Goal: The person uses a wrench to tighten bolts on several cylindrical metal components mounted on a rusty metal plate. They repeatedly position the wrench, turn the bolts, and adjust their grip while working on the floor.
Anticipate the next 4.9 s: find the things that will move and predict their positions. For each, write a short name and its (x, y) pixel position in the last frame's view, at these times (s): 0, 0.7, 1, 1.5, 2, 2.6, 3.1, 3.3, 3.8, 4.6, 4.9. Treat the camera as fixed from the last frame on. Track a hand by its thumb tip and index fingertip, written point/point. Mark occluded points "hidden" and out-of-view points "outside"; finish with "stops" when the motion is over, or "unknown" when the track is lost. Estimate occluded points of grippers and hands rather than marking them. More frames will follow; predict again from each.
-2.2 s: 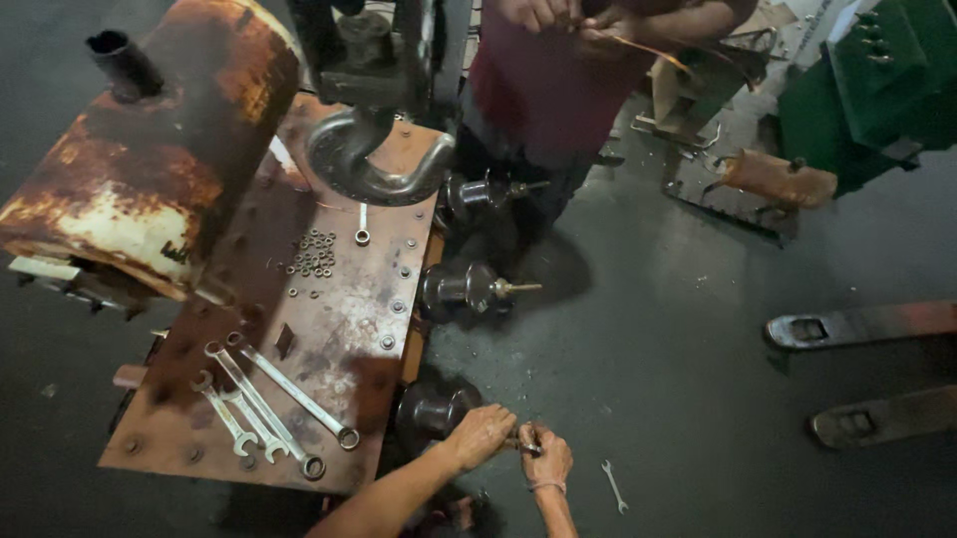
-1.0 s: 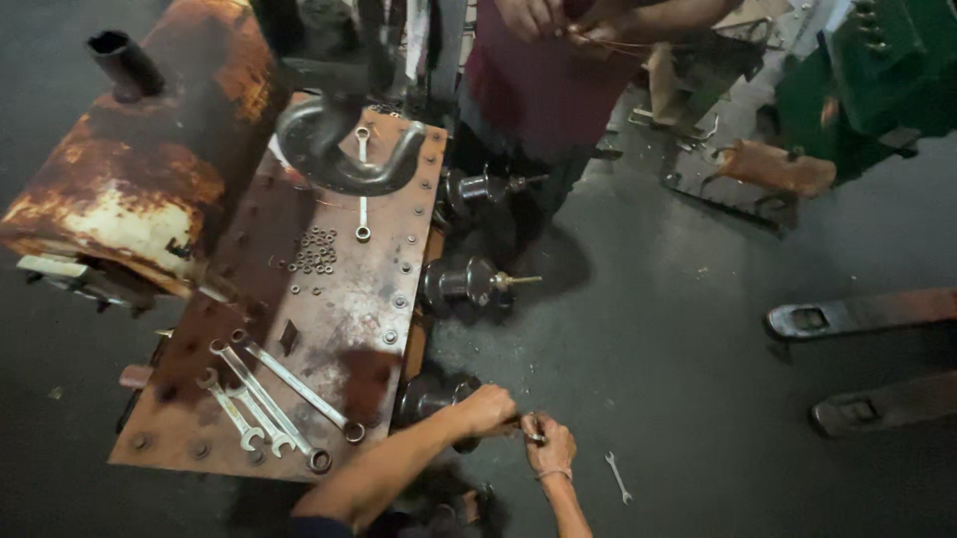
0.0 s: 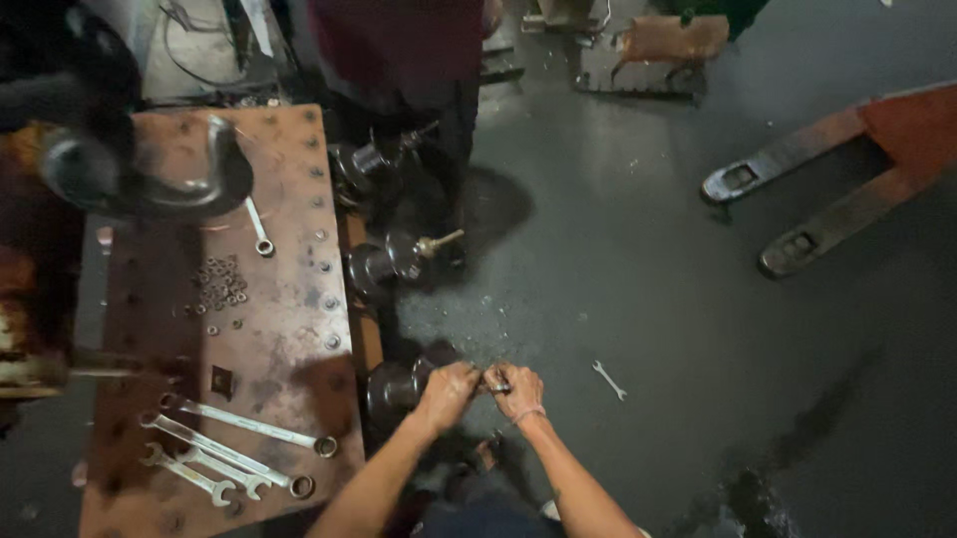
silver open-ended wrench: (501, 386) (503, 384) (523, 406) (530, 453) (495, 440) (483, 440) (400, 398) (471, 472) (492, 403) (500, 374) (504, 373)
left hand: (481, 384)/(472, 380) (488, 390)/(480, 375) (475, 401)/(479, 392) (466, 406)/(467, 395) (464, 408)/(463, 393) (460, 417)/(458, 402) (459, 417)/(455, 412) (466, 411)/(465, 399) (478, 407)/(478, 399) (496, 394)/(486, 377) (496, 388)/(489, 370)
right hand: (488, 379)/(495, 377) (484, 370)/(501, 374) (499, 383)/(514, 398) (587, 453)/(555, 471) (537, 432)/(515, 451) (514, 417)/(505, 438) (370, 411)/(389, 395) (428, 468)/(443, 482) (477, 393)/(487, 391) (486, 371)/(495, 370) (488, 367)/(496, 367)

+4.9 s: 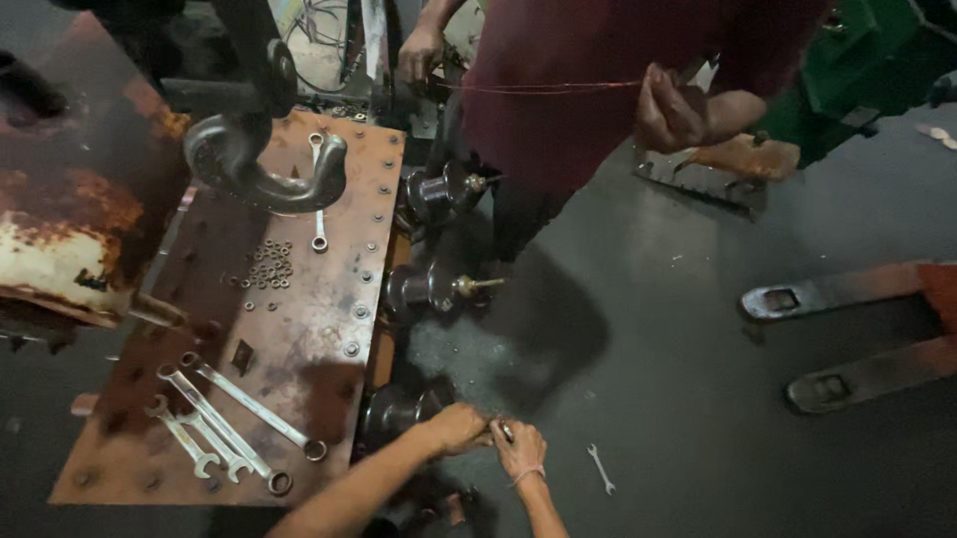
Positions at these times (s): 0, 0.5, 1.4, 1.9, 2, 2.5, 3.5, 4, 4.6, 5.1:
silver open-ended wrench: (505, 432) (510, 432) (514, 432) (510, 411) (509, 406) (521, 422) (551, 506) (497, 497) (480, 431) (463, 510)
left hand: (495, 446)/(492, 424) (492, 438)/(492, 428) (498, 443)/(493, 425) (495, 429)/(497, 416) (499, 429)/(498, 418) (503, 430)/(489, 420) (480, 461)/(477, 450) (470, 458)/(470, 451) (457, 461)/(454, 456) (460, 464)/(457, 457)

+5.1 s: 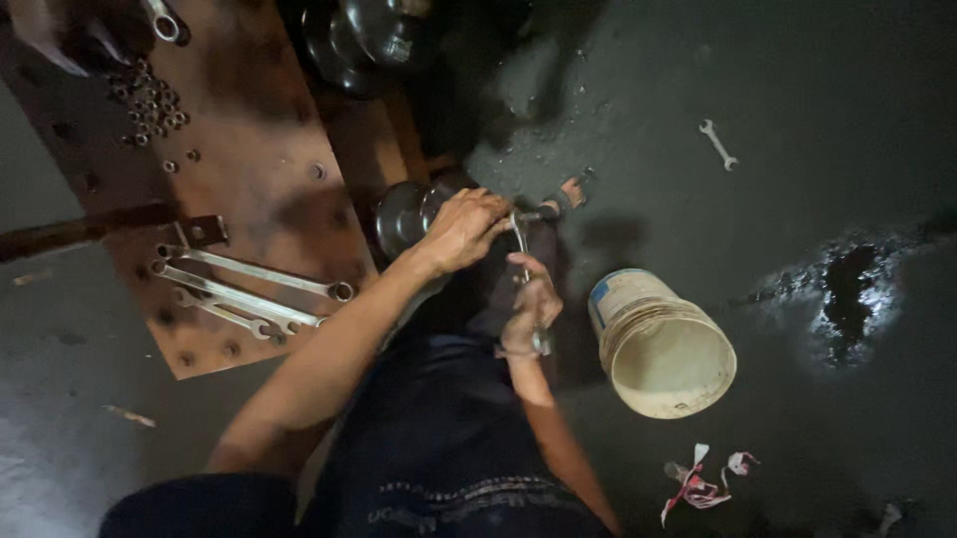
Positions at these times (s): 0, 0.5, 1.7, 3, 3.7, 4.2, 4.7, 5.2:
silver open-ended wrench: (526, 276) (456, 197) (549, 205) (630, 179) (619, 173) (625, 214) (586, 187) (594, 179)
left hand: (509, 228)/(505, 219) (508, 222)/(506, 209) (525, 200)/(538, 182) (569, 180)/(560, 172) (568, 186)/(562, 174) (554, 180)/(548, 171) (555, 190)/(546, 174) (556, 186)/(553, 145)
right hand: (537, 275)/(537, 271) (430, 209)/(464, 190) (533, 179)/(542, 203) (602, 161)/(607, 200) (583, 158)/(598, 176) (598, 192)/(600, 209) (561, 170)/(581, 171) (565, 163)/(580, 165)

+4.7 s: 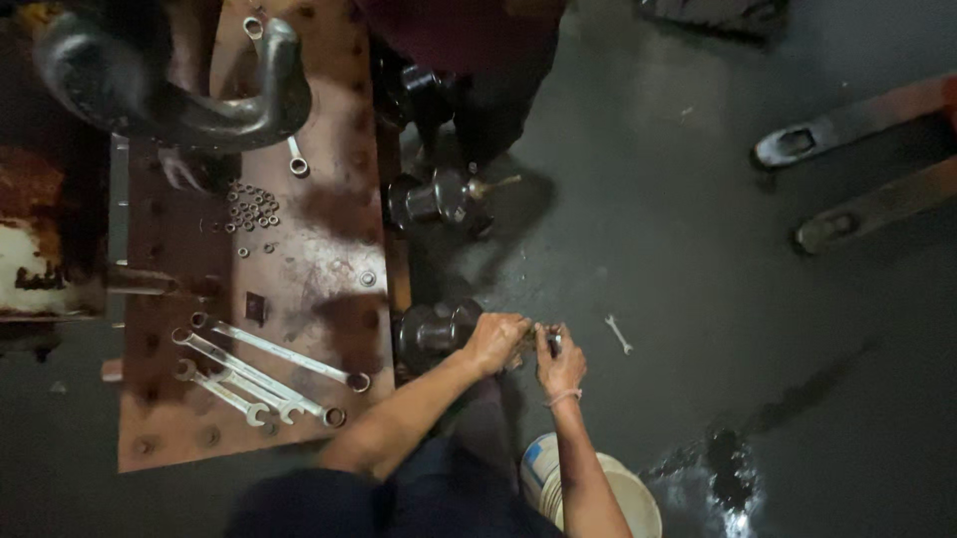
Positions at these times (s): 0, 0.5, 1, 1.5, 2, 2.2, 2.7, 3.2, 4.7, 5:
silver open-ended wrench: (555, 342) (558, 339) (565, 336) (573, 352) (581, 388) (585, 414) (556, 387) (555, 390) (583, 375) (566, 398)
left hand: (532, 342)/(524, 330) (531, 339)/(531, 310) (537, 341)/(528, 329) (533, 324)/(535, 311) (529, 340)/(531, 326) (530, 356)/(523, 335) (526, 355)/(517, 334) (526, 355)/(526, 339) (516, 355)/(508, 345) (508, 353)/(508, 342)
right hand: (540, 327)/(549, 331) (540, 324)/(546, 329) (543, 327)/(549, 336) (552, 333)/(555, 346) (603, 362)/(568, 373) (608, 383)/(574, 392) (551, 364)/(535, 375) (550, 370)/(541, 384) (581, 355)/(563, 372) (581, 364)/(546, 381)

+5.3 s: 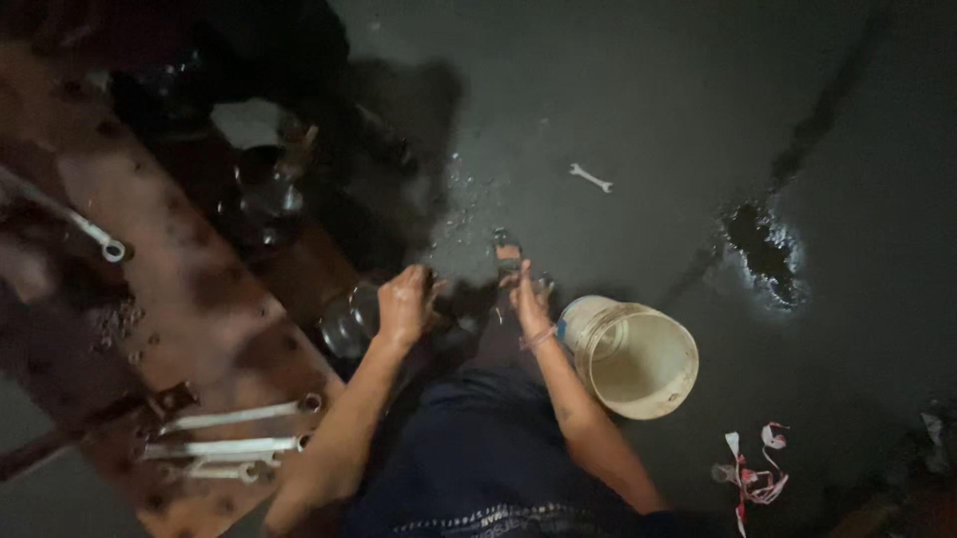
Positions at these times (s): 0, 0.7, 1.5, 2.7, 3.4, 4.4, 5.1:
silver open-ended wrench: (523, 299) (583, 186) (486, 282) (531, 293) (534, 292) (489, 293) (430, 245)
left hand: (443, 285)/(427, 280) (443, 278)/(440, 263) (431, 290)/(426, 272) (451, 264)/(442, 256) (453, 270)/(452, 258) (431, 286)/(435, 275) (432, 300)/(435, 289)
right hand: (528, 258)/(501, 284) (602, 160)/(575, 141) (472, 272)/(471, 278) (514, 277)/(510, 295) (533, 257)/(507, 279) (526, 275)/(517, 288) (387, 206)/(406, 224)

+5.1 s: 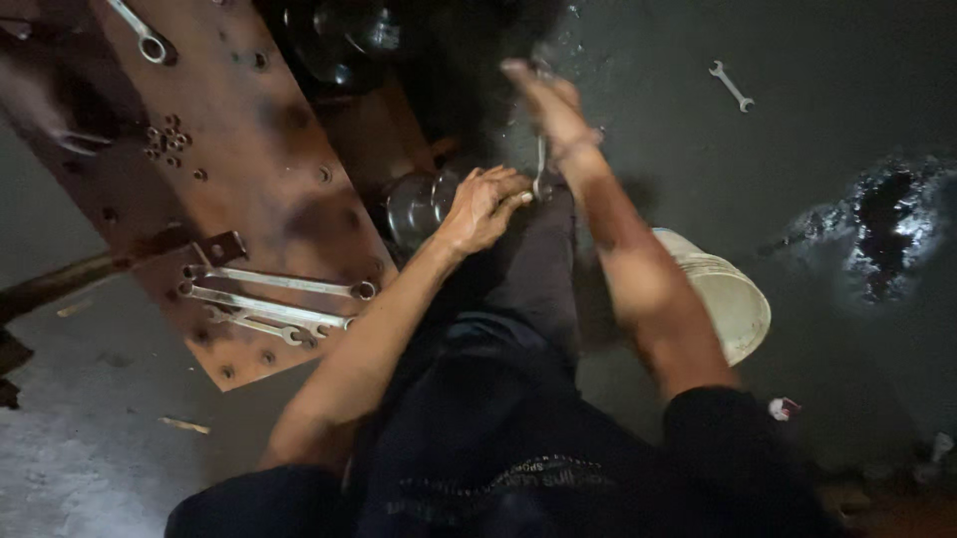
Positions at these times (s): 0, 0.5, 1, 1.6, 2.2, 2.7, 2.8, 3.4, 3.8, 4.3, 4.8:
silver open-ended wrench: (541, 131) (567, 203) (603, 214) (576, 217) (478, 159) (553, 156) (538, 104) (529, 102) (583, 219) (570, 206) (518, 104)
left hand: (523, 202)/(528, 188) (525, 191)/(529, 182) (536, 190)/(550, 167) (531, 200)/(536, 185) (523, 204)/(525, 180) (531, 203)/(530, 193) (530, 201)/(528, 190) (529, 196)/(529, 184) (532, 194)/(537, 181) (532, 195)/(534, 182) (521, 195)/(523, 187)
right hand: (503, 62)/(516, 93) (616, 169)/(597, 162) (606, 213)/(612, 203) (623, 187)/(610, 210) (468, 187)/(495, 175) (553, 73)/(550, 121) (499, 104)/(534, 126) (503, 101)/(524, 109) (633, 179)/(616, 197) (610, 179)/(602, 204) (485, 80)/(503, 111)

